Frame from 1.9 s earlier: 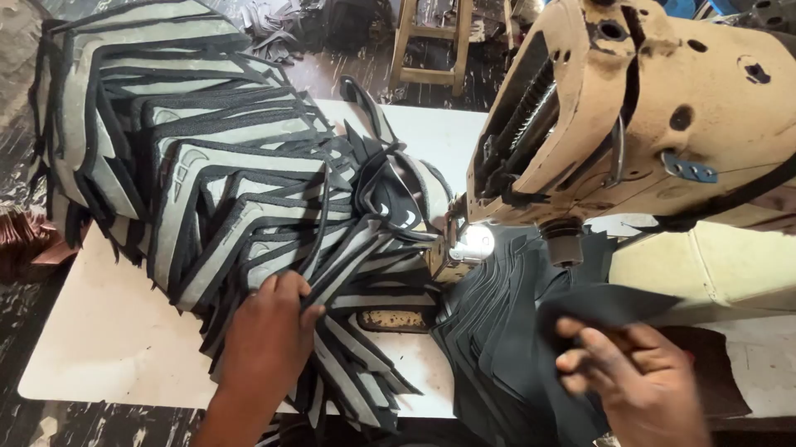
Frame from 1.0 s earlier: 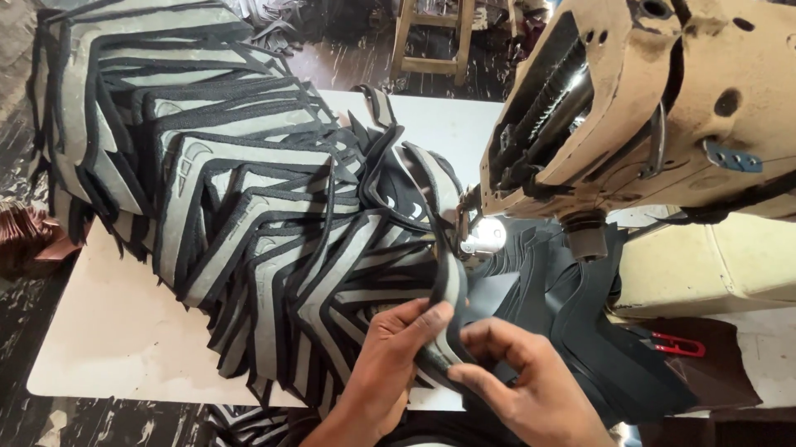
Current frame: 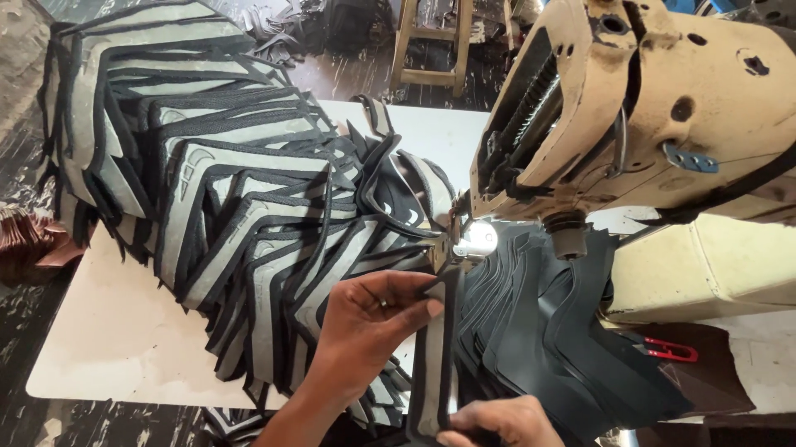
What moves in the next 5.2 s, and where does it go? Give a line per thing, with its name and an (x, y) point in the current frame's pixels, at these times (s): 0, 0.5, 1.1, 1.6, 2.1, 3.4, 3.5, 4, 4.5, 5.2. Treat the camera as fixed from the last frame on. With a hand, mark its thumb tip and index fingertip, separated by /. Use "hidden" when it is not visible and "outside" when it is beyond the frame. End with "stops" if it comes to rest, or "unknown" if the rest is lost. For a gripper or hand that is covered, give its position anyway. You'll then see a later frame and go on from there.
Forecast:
gray and black V-shaped strap: (430, 397) (431, 381) (438, 307) (449, 240) (440, 207) (438, 167) stops
black V-shaped lining piece: (448, 404) (448, 385) (451, 330) (459, 260) (452, 232) hidden hidden hidden hidden hidden
gray and black V-shaped strap: hidden hidden hidden (296, 292) (296, 292) (312, 287) (313, 289) (323, 296) (431, 301) (432, 389)
black V-shaped lining piece: hidden hidden hidden hidden (556, 293) (563, 318) (562, 313) (518, 306) (477, 299) (450, 393)
left hand: (438, 313)/(438, 282) (441, 256)/(446, 243) (439, 270)/(443, 241) (442, 260)/(441, 238) (431, 279)/(439, 259) (321, 315)/(298, 279) (320, 310)/(304, 276) (319, 318)/(322, 314) (431, 293)/(458, 295) (443, 294)/(436, 246)
right hand: (443, 441)/(456, 436) (445, 425)/(454, 414) (452, 334)/(452, 327) (464, 257)/(459, 259) (447, 302)/(442, 292) (524, 372)/(545, 365) (532, 358)/(548, 360) (498, 342)/(493, 341) (452, 339)/(438, 326) (464, 428)/(456, 423)

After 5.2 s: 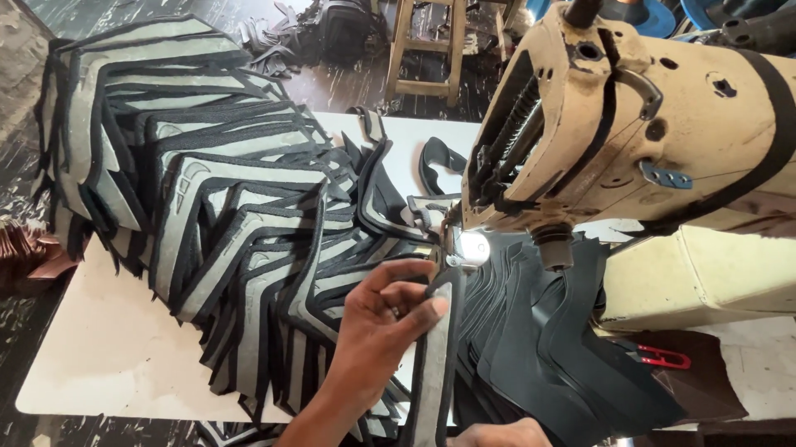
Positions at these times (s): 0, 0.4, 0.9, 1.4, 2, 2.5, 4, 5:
gray and black V-shaped strap: (429, 410) (425, 391) (433, 320) (442, 253) (435, 228) (434, 210) (435, 189) (435, 189)
black V-shaped lining piece: (446, 412) (444, 398) (447, 345) (454, 277) (450, 253) (445, 230) hidden hidden
gray and black V-shaped strap: (296, 310) (296, 310) (296, 310) (296, 310) (296, 310) (296, 310) (313, 292) (328, 297)
black V-shaped lining piece: hidden hidden hidden hidden hidden hidden (558, 348) (591, 325)
left hand: (440, 314)/(433, 265) (440, 267)/(442, 244) (432, 295)/(434, 268) (438, 273)/(433, 252) (421, 303)/(425, 289) (432, 243)/(436, 245) (313, 256)/(322, 245) (315, 269)/(347, 265)
right hand: (461, 446)/(452, 441) (444, 436)/(450, 424) (455, 351)/(452, 336) (462, 277)/(458, 272) (440, 336)/(433, 334) (450, 281)/(438, 287) (517, 378)/(541, 371) (578, 344)/(563, 323)

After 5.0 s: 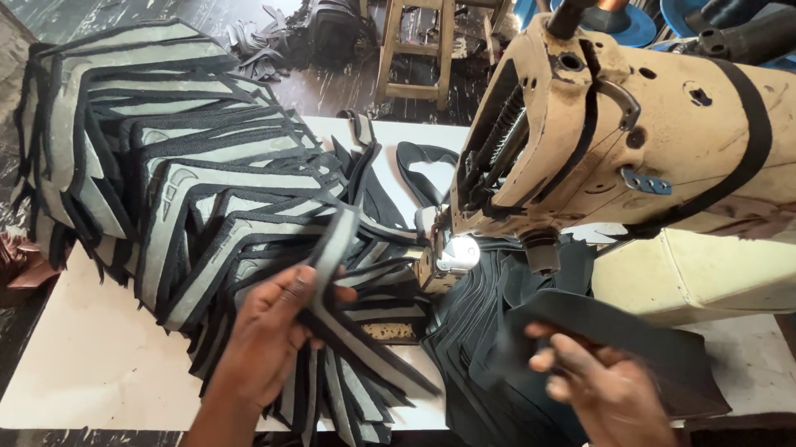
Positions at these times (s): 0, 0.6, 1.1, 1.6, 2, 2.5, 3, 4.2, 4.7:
gray and black V-shaped strap: (320, 300) (429, 331) (430, 359) (423, 379) (425, 397) (415, 367) (425, 291) (423, 198) (416, 175)
black V-shaped lining piece: (578, 323) (467, 331) (440, 393) (438, 386) (441, 400) (431, 376) (436, 321) (440, 237) (430, 183)
left hand: (307, 273)/(339, 269) (428, 346)/(446, 331) (419, 367)/(426, 337) (422, 322)/(424, 302) (433, 314)/(435, 288) (425, 264)/(428, 235) (422, 301)/(423, 271) (413, 282)/(420, 270) (415, 220)/(427, 219)
right hand: (567, 342)/(551, 321) (451, 380)/(455, 374) (455, 381)/(445, 375) (451, 418)/(445, 406) (445, 401)/(441, 401) (437, 407)/(433, 393) (447, 324)/(436, 308) (431, 318)/(418, 319) (448, 278)/(436, 286)

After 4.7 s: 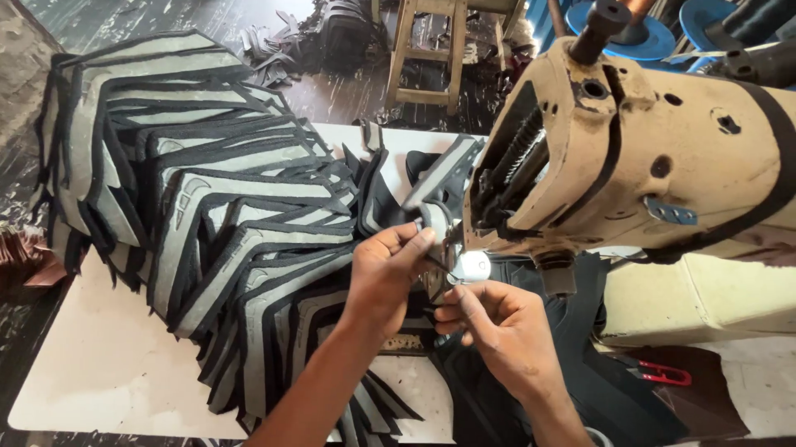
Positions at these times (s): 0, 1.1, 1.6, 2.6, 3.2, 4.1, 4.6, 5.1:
gray and black V-shaped strap: (429, 192) (428, 209) (428, 209) (428, 209) hidden hidden hidden hidden
gray and black V-shaped strap: hidden (364, 329) (424, 391) (418, 405) (435, 322) (433, 256) (434, 228) (438, 214)
black V-shaped lining piece: hidden (460, 346) (441, 410) (435, 411) (444, 347) (446, 281) (449, 265) (450, 221)
left hand: (427, 236)/(438, 235) (370, 302)/(384, 311) (424, 332)/(434, 322) (442, 284)/(436, 248) (426, 321)/(429, 290) (424, 315)/(432, 297) (427, 290)/(434, 278) (429, 243)/(432, 238)
right hand: (459, 295)/(446, 303) (467, 358)/(453, 341) (444, 426)/(438, 416) outside/(442, 431) (455, 355)/(447, 333) (440, 343)/(431, 334) (438, 327)/(432, 320) (461, 318)/(455, 319)

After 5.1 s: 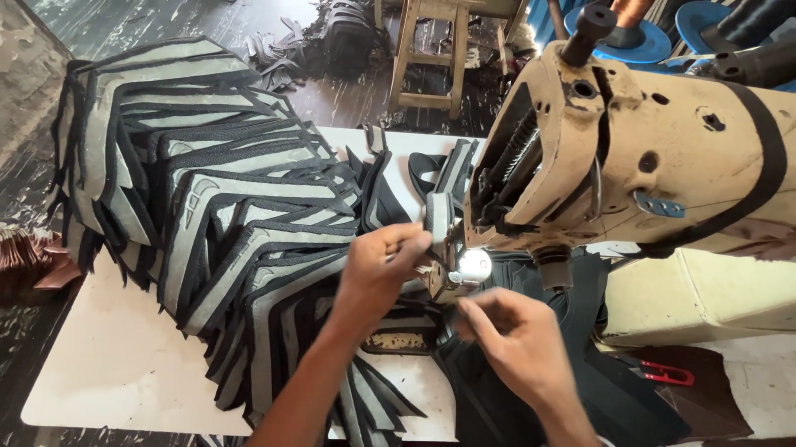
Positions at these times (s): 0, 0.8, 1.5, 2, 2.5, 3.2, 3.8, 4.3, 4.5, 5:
gray and black V-shaped strap: hidden (331, 315) (304, 299) (429, 337) (452, 368) (440, 416) (430, 392) (444, 315) (447, 294) (445, 248)
black V-shaped lining piece: hidden (557, 347) (614, 363) (474, 329) (460, 404) (454, 419) (446, 399) (455, 343) (461, 321) (459, 273)
left hand: (430, 239)/(433, 235) (345, 335)/(337, 322) (289, 269)/(321, 279) (435, 336)/(441, 338) (445, 367)/(452, 345) (441, 328)/(443, 302) (444, 275)/(441, 238) (436, 324)/(440, 297) (437, 313)/(441, 289) (444, 290)/(445, 269)
right hand: (462, 313)/(456, 315) (542, 386)/(556, 384) (683, 392)/(627, 326) (465, 367)/(455, 367) (478, 396)/(464, 389) outside (445, 428)/(447, 416) (464, 348)/(456, 331) (465, 317)/(452, 305) (451, 331)/(445, 312)

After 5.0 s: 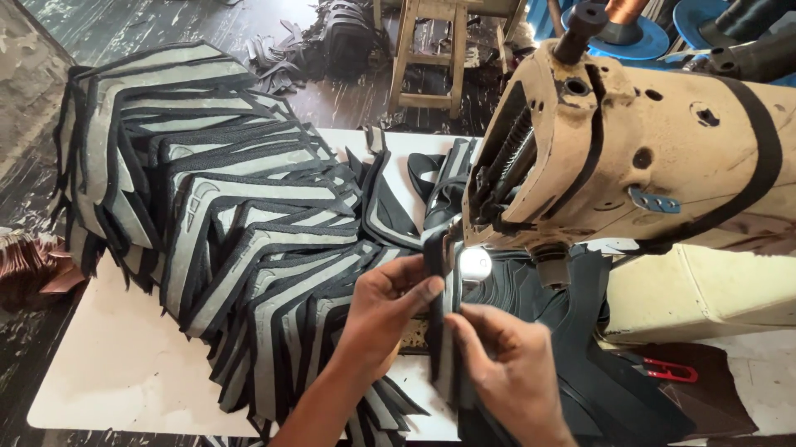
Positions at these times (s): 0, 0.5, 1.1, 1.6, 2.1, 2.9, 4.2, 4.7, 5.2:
gray and black V-shaped strap: (443, 248) (442, 223) (429, 188) (426, 200) stops
black V-shaped lining piece: (456, 273) (454, 251) hidden hidden hidden hidden hidden hidden hidden
gray and black V-shaped strap: hidden hidden hidden (337, 314) (344, 310) (360, 358) (432, 379) (423, 427) (431, 393)
black V-shaped lining piece: hidden hidden hidden (552, 335) (622, 390) (399, 345) (442, 409) (438, 433) (444, 412)
left hand: (441, 290)/(442, 270) (428, 315)/(434, 296) (427, 233)/(437, 238) (336, 329)/(333, 302) (341, 311)/(337, 311) (370, 322)/(374, 328) (423, 353)/(431, 330) (431, 331)/(429, 288) (433, 277)/(439, 252)
right hand: (450, 331)/(443, 312) (443, 345)/(433, 336) (458, 281)/(444, 292) (535, 371)/(548, 372) (649, 385)/(601, 323) (384, 384)/(387, 379) (449, 398)/(448, 405) outside (448, 430)/(449, 419)

